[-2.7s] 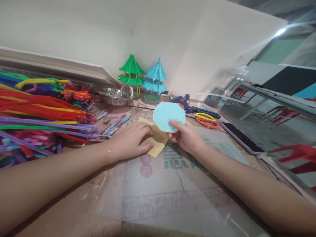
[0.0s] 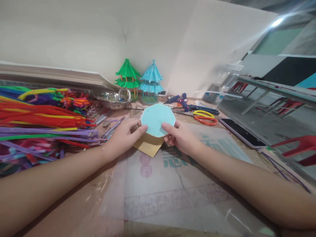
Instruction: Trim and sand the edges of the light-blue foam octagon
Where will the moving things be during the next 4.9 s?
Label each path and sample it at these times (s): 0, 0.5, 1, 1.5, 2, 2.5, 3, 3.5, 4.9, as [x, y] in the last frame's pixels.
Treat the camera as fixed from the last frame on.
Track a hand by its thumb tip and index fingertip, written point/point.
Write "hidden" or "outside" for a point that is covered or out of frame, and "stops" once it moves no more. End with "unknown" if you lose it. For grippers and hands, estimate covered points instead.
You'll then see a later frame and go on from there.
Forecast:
light-blue foam octagon: [158, 120] [167, 122] [161, 122] [158, 120] [154, 116] [154, 117] [153, 116] [165, 118] [161, 130]
left hand: [148, 126]/[141, 134] [147, 137]/[149, 135] [152, 141]/[150, 137] [151, 141]/[150, 137] [151, 141]/[149, 138] [151, 141]/[149, 138] [150, 142]/[149, 138] [151, 134]/[149, 131] [146, 126]/[149, 123]
right hand: [160, 125]/[161, 130] [162, 126]/[165, 127] [158, 127]/[156, 126] [157, 129]/[154, 126] [156, 125]/[152, 124] [156, 126]/[152, 124] [154, 125]/[151, 124] [165, 122]/[164, 128] [162, 128]/[162, 137]

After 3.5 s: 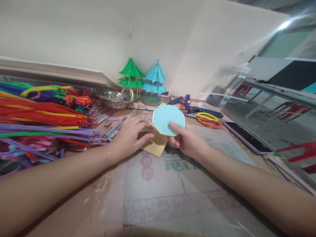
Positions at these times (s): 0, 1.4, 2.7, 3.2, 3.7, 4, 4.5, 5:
light-blue foam octagon: [168, 120] [164, 131] [159, 120] [160, 121] [160, 119] [160, 117] [179, 116] [171, 124]
yellow sandpaper sheet: [156, 142] [156, 142] [156, 142] [156, 142] [156, 142] [156, 142] [148, 128] [160, 145]
left hand: [153, 135]/[152, 132] [148, 127]/[151, 124] [147, 124]/[144, 125] [147, 124]/[144, 126] [148, 125]/[144, 126] [147, 123]/[144, 126] [146, 130]/[144, 122] [155, 149]/[155, 143]
right hand: [168, 123]/[167, 129] [166, 130]/[165, 139] unknown

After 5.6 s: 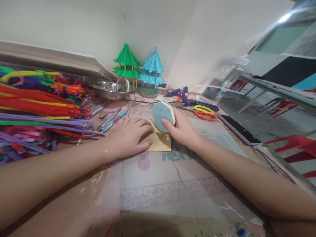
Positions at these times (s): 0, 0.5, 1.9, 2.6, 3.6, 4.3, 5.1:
light-blue foam octagon: [163, 117] [169, 128] [167, 132] [161, 114] [156, 115] [166, 113] [162, 124]
left hand: [151, 141]/[152, 134] [151, 141]/[152, 135] [150, 142]/[152, 136] [151, 133]/[152, 130] [144, 116]/[137, 129] [149, 134]/[149, 128] [149, 138]/[145, 131]
right hand: [162, 121]/[157, 106] [165, 134]/[159, 126] [164, 138]/[158, 134] [160, 117]/[160, 120] [164, 112]/[161, 123] [166, 114]/[168, 105] [162, 134]/[163, 135]

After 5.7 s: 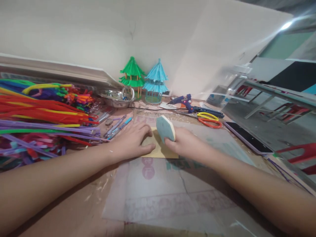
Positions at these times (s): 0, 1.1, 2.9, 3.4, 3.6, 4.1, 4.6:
light-blue foam octagon: [165, 130] [171, 114] [171, 114] [230, 68] [195, 85] [206, 92] [194, 103]
left hand: [153, 146]/[150, 138] [151, 134]/[152, 132] [141, 120]/[143, 112] [170, 60]/[190, 71] [184, 75]/[196, 86] [200, 98]/[190, 86] [188, 55]/[165, 99]
right hand: [165, 139]/[165, 141] [168, 115]/[168, 120] [166, 118]/[166, 117] [224, 73]/[199, 73] [206, 82]/[189, 82] [207, 102]/[191, 105] [214, 98]/[204, 111]

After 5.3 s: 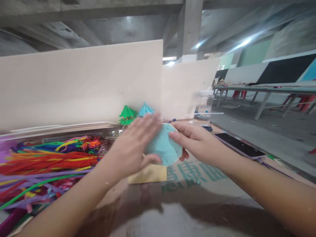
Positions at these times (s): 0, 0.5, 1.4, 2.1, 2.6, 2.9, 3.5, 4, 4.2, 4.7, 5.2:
light-blue foam octagon: [164, 144] [155, 147] [156, 146] [155, 143] [153, 142] [151, 139] [153, 135] [153, 135] [154, 132] [156, 135] [158, 140]
left hand: [165, 169]/[164, 122] [150, 141]/[148, 119] [152, 147]/[154, 147] [151, 143]/[153, 142] [151, 143]/[152, 141] [149, 133]/[148, 127] [150, 131]/[144, 127] [152, 132]/[147, 128] [151, 132]/[145, 121] [154, 147]/[146, 113] [158, 145]/[156, 132]
right hand: [166, 135]/[164, 140] [166, 144]/[165, 148] [166, 138]/[164, 143] [168, 137]/[163, 135] [176, 128]/[177, 136] [179, 122]/[184, 137] [165, 135]/[169, 143] [171, 123]/[163, 124] [163, 136]/[158, 127] [165, 138]/[159, 133] [161, 142]/[158, 134]

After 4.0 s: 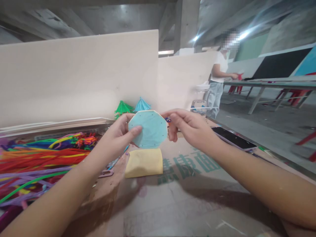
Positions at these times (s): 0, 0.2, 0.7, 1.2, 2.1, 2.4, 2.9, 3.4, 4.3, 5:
light-blue foam octagon: [148, 130] [149, 126] [151, 129] [153, 134] [151, 150] [151, 154] [153, 154] [151, 150] [151, 153] [152, 153]
bundle of long translucent white sticks: hidden hidden hidden hidden hidden hidden hidden hidden [235, 160] [242, 164]
left hand: [147, 126]/[142, 122] [145, 127]/[140, 116] [149, 141]/[141, 108] [153, 139]/[151, 127] [151, 133]/[148, 138] [151, 135]/[146, 142] [153, 136]/[154, 142] [147, 148]/[146, 151] [149, 151]/[147, 155] [149, 151]/[147, 154]
right hand: [166, 117]/[158, 118] [158, 130]/[153, 121] [160, 132]/[154, 127] [156, 136]/[153, 128] [155, 148]/[151, 143] [154, 152]/[146, 143] [150, 139]/[152, 140] [150, 145]/[153, 140] [152, 145]/[153, 142] [226, 161]/[221, 154]

